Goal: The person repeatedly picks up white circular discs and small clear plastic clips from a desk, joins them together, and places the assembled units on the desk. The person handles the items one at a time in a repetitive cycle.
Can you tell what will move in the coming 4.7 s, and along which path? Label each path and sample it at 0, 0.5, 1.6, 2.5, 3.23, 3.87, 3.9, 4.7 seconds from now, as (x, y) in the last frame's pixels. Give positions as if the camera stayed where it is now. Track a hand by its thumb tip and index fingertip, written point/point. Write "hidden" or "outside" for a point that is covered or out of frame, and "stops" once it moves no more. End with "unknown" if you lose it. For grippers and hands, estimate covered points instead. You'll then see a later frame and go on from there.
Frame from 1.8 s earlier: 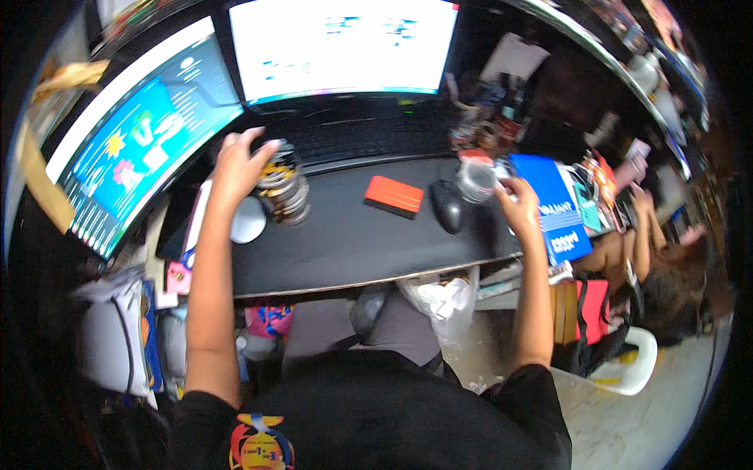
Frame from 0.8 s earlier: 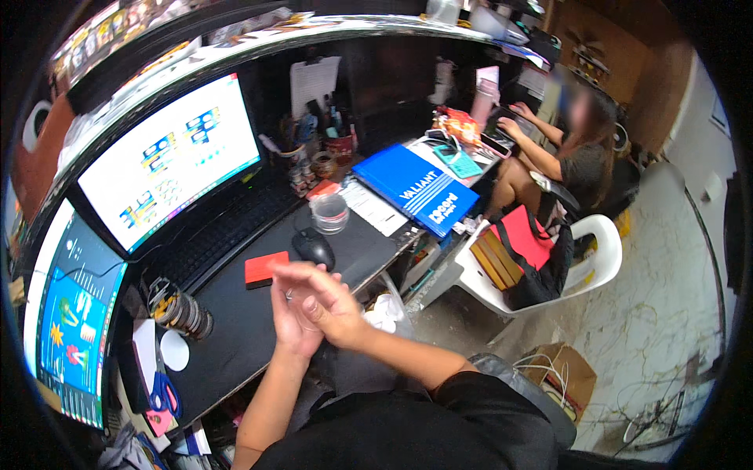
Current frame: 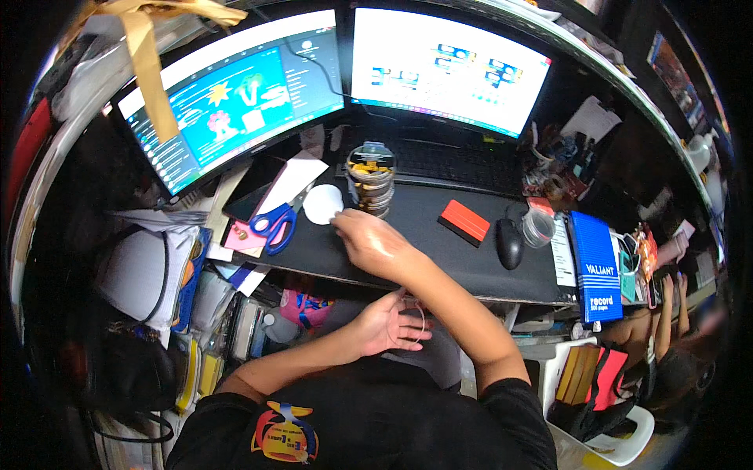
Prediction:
clear acrylic medal with loop: (406, 324) (313, 288) (414, 278) (436, 275) (445, 279) (468, 297) (465, 296) (457, 287)
white round sticker: (322, 203) (326, 201) (422, 277) (449, 284) (454, 291) (464, 303) (463, 301) (456, 290)
left hand: (403, 286)/(427, 306) (289, 257)/(329, 269) (411, 293)/(419, 253) (446, 297)/(452, 260) (458, 300)/(465, 263) (462, 300)/(461, 284) (463, 297)/(461, 282) (441, 277)/(447, 255)
right hand: (348, 238)/(340, 228) (314, 218)/(317, 212) (454, 275)/(454, 251) (446, 303)/(480, 274) (448, 312)/(481, 294) (463, 310)/(493, 284) (463, 310)/(497, 282) (480, 292)/(478, 285)

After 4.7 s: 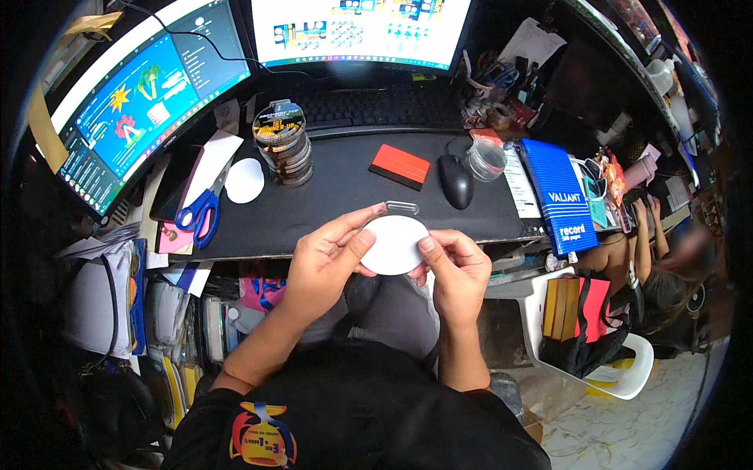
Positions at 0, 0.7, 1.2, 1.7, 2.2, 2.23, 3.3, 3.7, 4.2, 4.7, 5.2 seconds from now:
clear acrylic medal with loop: (394, 241) (392, 254) (388, 257) (385, 251) (382, 242) (381, 241) (378, 242) (377, 242) (373, 240) (367, 240) (352, 208)
white round sticker: (394, 244) (392, 257) (387, 260) (384, 253) (380, 244) (380, 243) (377, 243) (375, 243) (371, 240) (366, 242) (351, 206)
left hand: (371, 233)/(377, 206) (362, 246)/(373, 212) (355, 245)/(369, 214) (352, 232)/(365, 208) (352, 224)/(366, 202) (352, 222)/(366, 201) (346, 229)/(359, 199) (342, 226)/(352, 195) (341, 223)/(356, 201) (349, 224)/(356, 213) (348, 227)/(325, 198)
right hand: (425, 241)/(421, 234) (428, 257)/(423, 250) (424, 260)/(422, 252) (422, 252)/(422, 242) (423, 244)/(418, 233) (422, 242)/(417, 232) (420, 242)/(412, 234) (417, 241)/(410, 237) (413, 238)/(406, 240) (371, 214)/(377, 221) (388, 169)/(398, 143)

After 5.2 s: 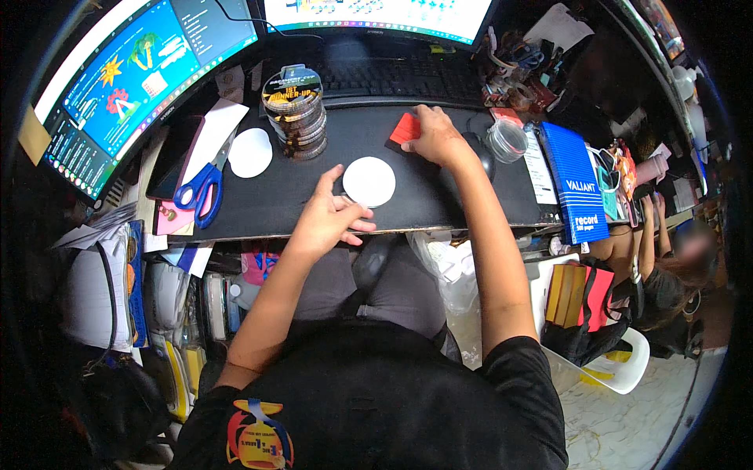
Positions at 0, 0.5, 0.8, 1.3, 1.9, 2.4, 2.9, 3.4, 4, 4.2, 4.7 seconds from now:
orange squeegee card: (407, 130) (423, 188) (419, 180) (408, 178) (422, 139) (419, 133) (423, 140) stops
clear acrylic medal with loop: (368, 183) (410, 175) (409, 177) (409, 177) (409, 177) (409, 177) (407, 171) (359, 151) (292, 84) stops
white round sticker: (368, 182) (408, 173) (406, 176) (406, 176) (406, 176) (406, 176) (407, 169) hidden hidden hidden hidden
white round backing paper: hidden hidden hidden hidden (428, 208) (414, 233) (460, 255) (461, 243) hidden hidden hidden
clear acrylic medal with loop: (507, 139) (507, 139) (507, 139) (507, 139) (507, 139) (507, 139) (507, 139) (507, 139) (504, 136) (504, 137) (399, 226)
left hand: (364, 204)/(338, 171) (404, 216)/(387, 206) (383, 169)/(386, 164) (414, 173)/(414, 165) (414, 201)/(407, 191) (419, 232)/(410, 221) (439, 232)/(426, 183) (356, 153)/(351, 120) (324, 85)/(305, 55) (390, 157)/(384, 126) (380, 175)/(434, 185)
right hand: (405, 143)/(417, 116) (441, 199)/(432, 183) (435, 193)/(426, 174) (425, 192)/(413, 170) (425, 144)/(425, 131) (421, 141)/(421, 121) (465, 264)/(467, 253) (466, 250)/(468, 239) (489, 138)/(524, 130) (490, 136)/(525, 132) (391, 226)/(398, 175)

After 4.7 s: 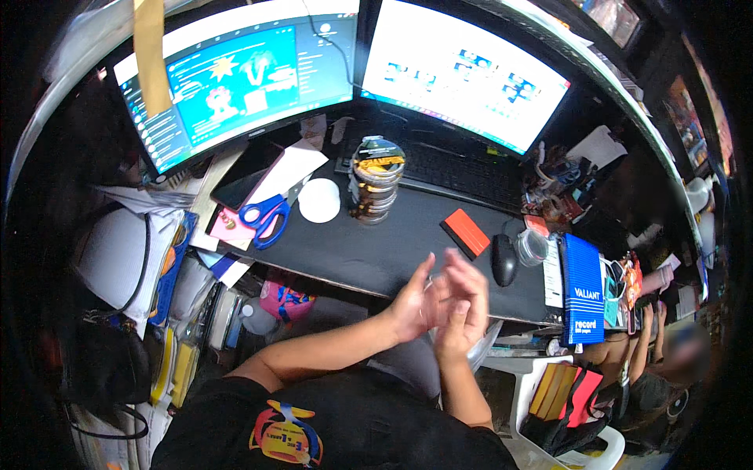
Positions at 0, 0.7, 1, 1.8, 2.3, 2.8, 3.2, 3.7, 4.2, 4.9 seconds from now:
clear acrylic medal with loop: (435, 301) (282, 259) (293, 258) (413, 281) (428, 290) (427, 296) (426, 296) (425, 284) (424, 285) (439, 290)
white round sticker: (319, 200) (322, 196) (304, 213) (429, 280) (440, 292) (435, 299) (432, 298) (429, 313) (427, 293) (442, 295)
left hand: (428, 256)/(467, 274) (256, 234)/(289, 232) (265, 233)/(299, 234) (408, 298)/(413, 257) (435, 305)/(442, 260) (432, 310)/(440, 273) (433, 312)/(440, 273) (430, 285)/(427, 270) (427, 278)/(429, 259) (423, 280)/(428, 256)
right hand: (434, 299)/(447, 262) (318, 222)/(320, 213) (317, 238)/(310, 222) (442, 289)/(472, 251) (434, 311)/(448, 310) (445, 303)/(464, 278) (445, 305)/(463, 286) (426, 314)/(449, 301) (444, 304)/(446, 297) (464, 299)/(471, 286)

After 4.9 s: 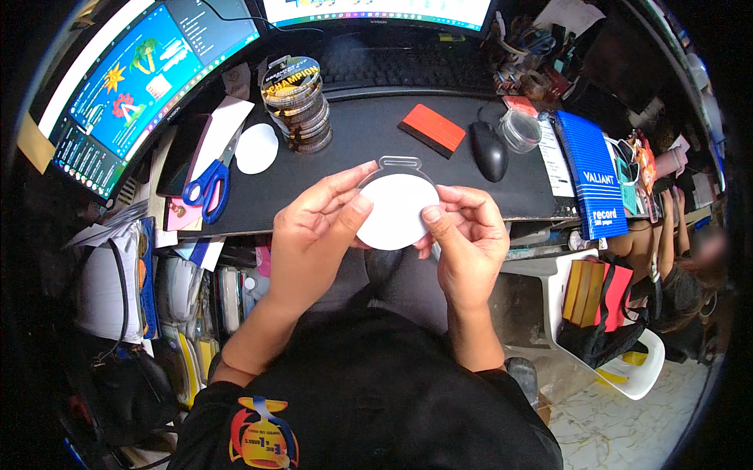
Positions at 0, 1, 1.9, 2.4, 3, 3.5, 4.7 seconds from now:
orange squeegee card: (432, 129) (432, 129) (432, 129) (432, 129) (432, 129) (432, 129) (401, 178)
clear acrylic medal with loop: (397, 206) (398, 216) (394, 219) (395, 212) (396, 218) (400, 220) (387, 176)
white round sticker: (397, 211) (398, 219) (394, 221) (394, 214) (395, 221) (399, 222) (385, 175)
left hand: (364, 199)/(369, 166) (363, 209)/(368, 170) (354, 207)/(364, 171) (354, 196)/(366, 166) (353, 202)/(366, 171) (365, 206)/(370, 185) (375, 161)/(377, 155)
right hand: (433, 210)/(440, 190) (441, 218)/(441, 195) (439, 221)/(439, 197) (437, 211)/(437, 192) (440, 222)/(441, 200) (391, 193)/(419, 188) (421, 184)/(403, 177)

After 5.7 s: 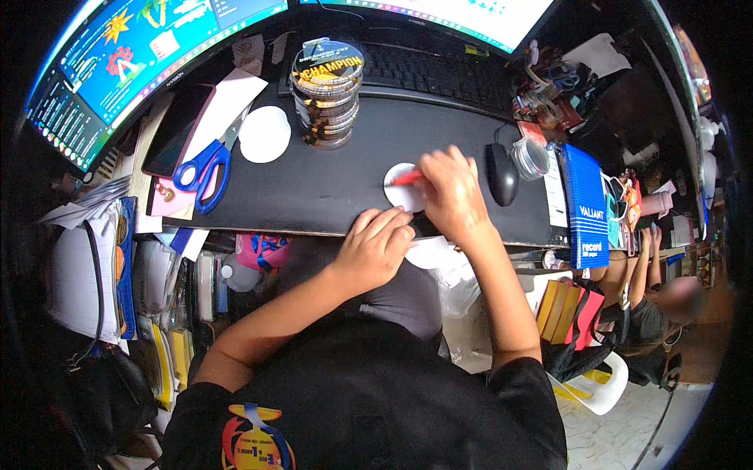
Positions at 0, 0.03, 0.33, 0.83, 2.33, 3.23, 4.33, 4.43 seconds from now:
orange squeegee card: (412, 177) (415, 188) (408, 157) (445, 157) stops
white round backing paper: (428, 251) (426, 254) (427, 249) (382, 162) hidden hidden hidden hidden
clear acrylic medal with loop: (531, 157) (531, 157) (531, 157) (531, 157) (529, 155) (351, 245) (325, 229) (342, 219)
white round sticker: (265, 134) (265, 134) (265, 134) (265, 134) (265, 134) (265, 134) (298, 139) (345, 128)
left hand: (412, 244)/(408, 236) (412, 244)/(407, 235) (412, 243)/(405, 235) (360, 169)/(351, 161) (459, 151)/(456, 127) (344, 204)/(376, 182) (299, 208)/(344, 191) (305, 209)/(354, 193)
right hand: (426, 184)/(420, 173) (429, 194)/(424, 184) (423, 166)/(424, 155) (398, 266)/(435, 178) (520, 152)/(553, 152) (345, 236)/(328, 197) (334, 134)/(323, 122) (383, 143)/(379, 127)

